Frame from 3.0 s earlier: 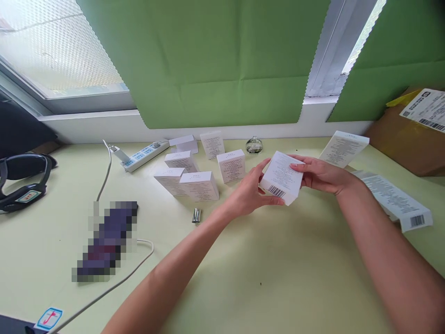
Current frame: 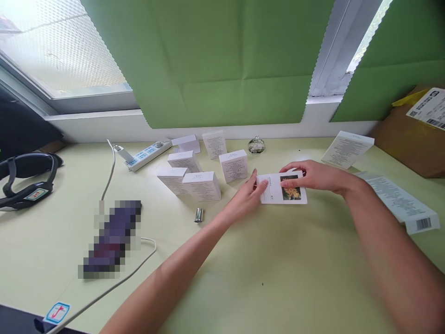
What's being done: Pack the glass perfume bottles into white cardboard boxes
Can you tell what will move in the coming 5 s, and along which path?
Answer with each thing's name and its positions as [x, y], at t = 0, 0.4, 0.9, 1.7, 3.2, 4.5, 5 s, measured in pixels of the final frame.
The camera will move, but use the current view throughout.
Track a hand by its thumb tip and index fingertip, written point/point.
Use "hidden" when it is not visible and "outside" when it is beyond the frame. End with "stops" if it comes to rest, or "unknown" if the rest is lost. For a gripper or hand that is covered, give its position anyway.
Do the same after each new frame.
white cardboard perfume box with flower picture: [282, 188] [265, 179] [271, 179] [270, 181] [270, 183] [260, 184] [259, 187]
left hand: [268, 179]/[264, 173] [258, 190]/[257, 193] [261, 183]/[255, 174] [266, 182]/[256, 156] [272, 171]/[272, 167] [261, 175]/[262, 168] [263, 184]/[266, 184]
right hand: [284, 187]/[280, 177] [255, 178]/[260, 166] [271, 186]/[267, 169] [266, 186]/[260, 172] [277, 188]/[266, 168] [260, 200]/[253, 188] [257, 200]/[249, 188]

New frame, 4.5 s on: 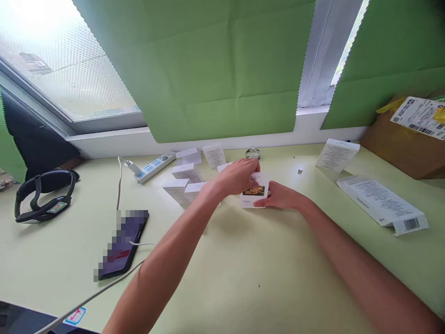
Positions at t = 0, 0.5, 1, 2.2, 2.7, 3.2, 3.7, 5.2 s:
white cardboard perfume box with flower picture: [254, 191] [253, 195] [254, 199] [271, 214] [265, 214] [254, 212] [250, 212] [258, 219]
left hand: [254, 183]/[255, 177] [254, 191]/[257, 192] [246, 194]/[256, 199] [254, 224]/[262, 216] [262, 232]/[263, 201] [252, 221]/[257, 209] [249, 214]/[257, 213] [252, 214]/[254, 203]
right hand: [255, 206]/[250, 195] [253, 206]/[246, 196] [254, 211]/[247, 206] [282, 207]/[279, 190] [283, 197]/[276, 189] [284, 198]/[270, 188] [276, 211]/[269, 191] [279, 215]/[270, 196]

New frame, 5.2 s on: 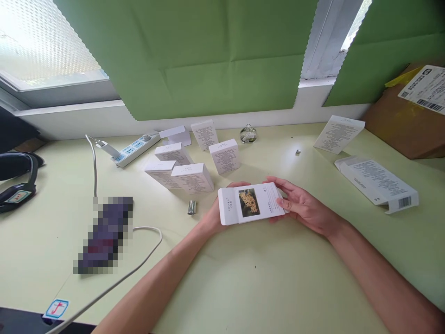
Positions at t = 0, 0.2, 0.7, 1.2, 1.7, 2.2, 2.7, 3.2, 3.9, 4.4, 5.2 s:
white cardboard perfume box with flower picture: [254, 202] [260, 203] [265, 198] [268, 197] [263, 201] [259, 200] [255, 202] [254, 204] [251, 201] [252, 199] [255, 198]
left hand: [248, 198]/[249, 186] [249, 191]/[250, 189] [249, 209]/[254, 199] [248, 226]/[247, 179] [263, 221]/[256, 185] [258, 219]/[253, 184] [258, 223]/[254, 185] [259, 224]/[256, 187] [252, 219]/[254, 189] [254, 216]/[254, 188] [256, 214]/[254, 186]
right hand: [277, 198]/[267, 178] [281, 196]/[272, 177] [289, 193]/[278, 175] [293, 190]/[283, 175] [284, 198]/[273, 179] [279, 196]/[269, 179] [281, 209]/[268, 182] [273, 211]/[263, 188] [274, 215]/[265, 186] [275, 208]/[265, 180] [275, 191]/[266, 177]

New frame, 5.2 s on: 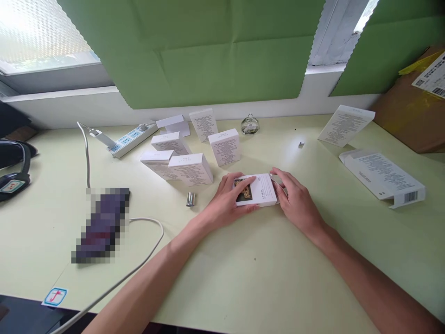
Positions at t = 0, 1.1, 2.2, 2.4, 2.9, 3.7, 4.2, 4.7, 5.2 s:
white cardboard perfume box with flower picture: [255, 191] [256, 197] [256, 197] [255, 197] [257, 198] [255, 199] [255, 198] [254, 199] [255, 204]
left hand: [256, 207]/[255, 179] [255, 214]/[261, 187] [255, 216]/[260, 187] [255, 216]/[260, 187] [255, 217]/[260, 187] [254, 217]/[260, 186] [253, 217]/[259, 186] [251, 217]/[259, 186] [252, 223]/[262, 191]
right hand: [277, 183]/[267, 170] [277, 189]/[273, 183] [276, 199]/[269, 178] [277, 199]/[271, 176] [275, 188]/[271, 177] [275, 196]/[271, 177] [277, 206]/[268, 179] [272, 202]/[264, 185] [271, 194]/[266, 190]

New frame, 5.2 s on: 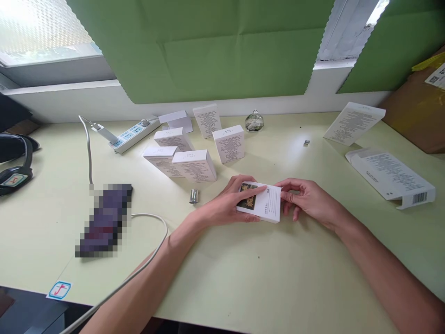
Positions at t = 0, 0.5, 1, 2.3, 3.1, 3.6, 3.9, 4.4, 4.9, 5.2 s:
white cardboard perfume box with flower picture: [259, 201] [260, 199] [263, 186] [265, 190] [263, 191] [262, 190] [264, 191] [265, 192] [267, 192] [269, 192]
left hand: [256, 221]/[267, 189] [258, 222]/[261, 173] [253, 211]/[246, 158] [250, 193]/[260, 186] [247, 193]/[264, 189] [250, 194]/[262, 187] [250, 197]/[269, 189] [256, 192]/[278, 179] [263, 190]/[283, 182] [259, 193]/[277, 191]
right hand: [277, 192]/[271, 188] [256, 214]/[271, 173] [264, 210]/[267, 167] [281, 195]/[276, 188] [283, 194]/[274, 192] [282, 198]/[275, 187] [283, 200]/[271, 199] [277, 204]/[276, 199] [280, 202]/[274, 199] [281, 203]/[276, 202]

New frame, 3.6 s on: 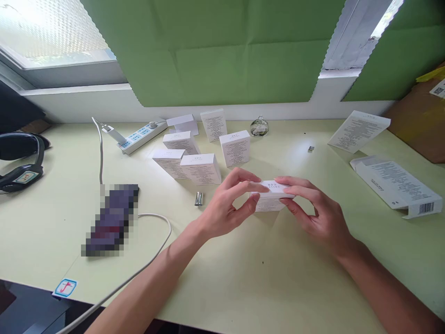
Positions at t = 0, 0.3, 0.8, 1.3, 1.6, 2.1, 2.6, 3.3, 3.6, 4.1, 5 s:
white cardboard perfume box with flower picture: [269, 195] [270, 196] [271, 197] [273, 197] [276, 197] [276, 196] [277, 198] [279, 198] [274, 199] [276, 198] [272, 199]
left hand: [256, 198]/[269, 192] [257, 201]/[276, 194] [263, 197]/[285, 185] [270, 195]/[290, 188] [266, 198]/[283, 196] [268, 198]/[287, 192] [266, 198]/[285, 195] [262, 202]/[282, 191] [262, 199]/[277, 194] [265, 200]/[276, 198] [264, 197]/[276, 199]
right hand: [288, 204]/[282, 193] [289, 205]/[277, 204] [283, 209]/[283, 204] [286, 207]/[281, 204] [287, 208]/[282, 207] [283, 210]/[279, 201] [289, 208]/[280, 203] [295, 194]/[288, 182] [294, 198]/[285, 183] stops

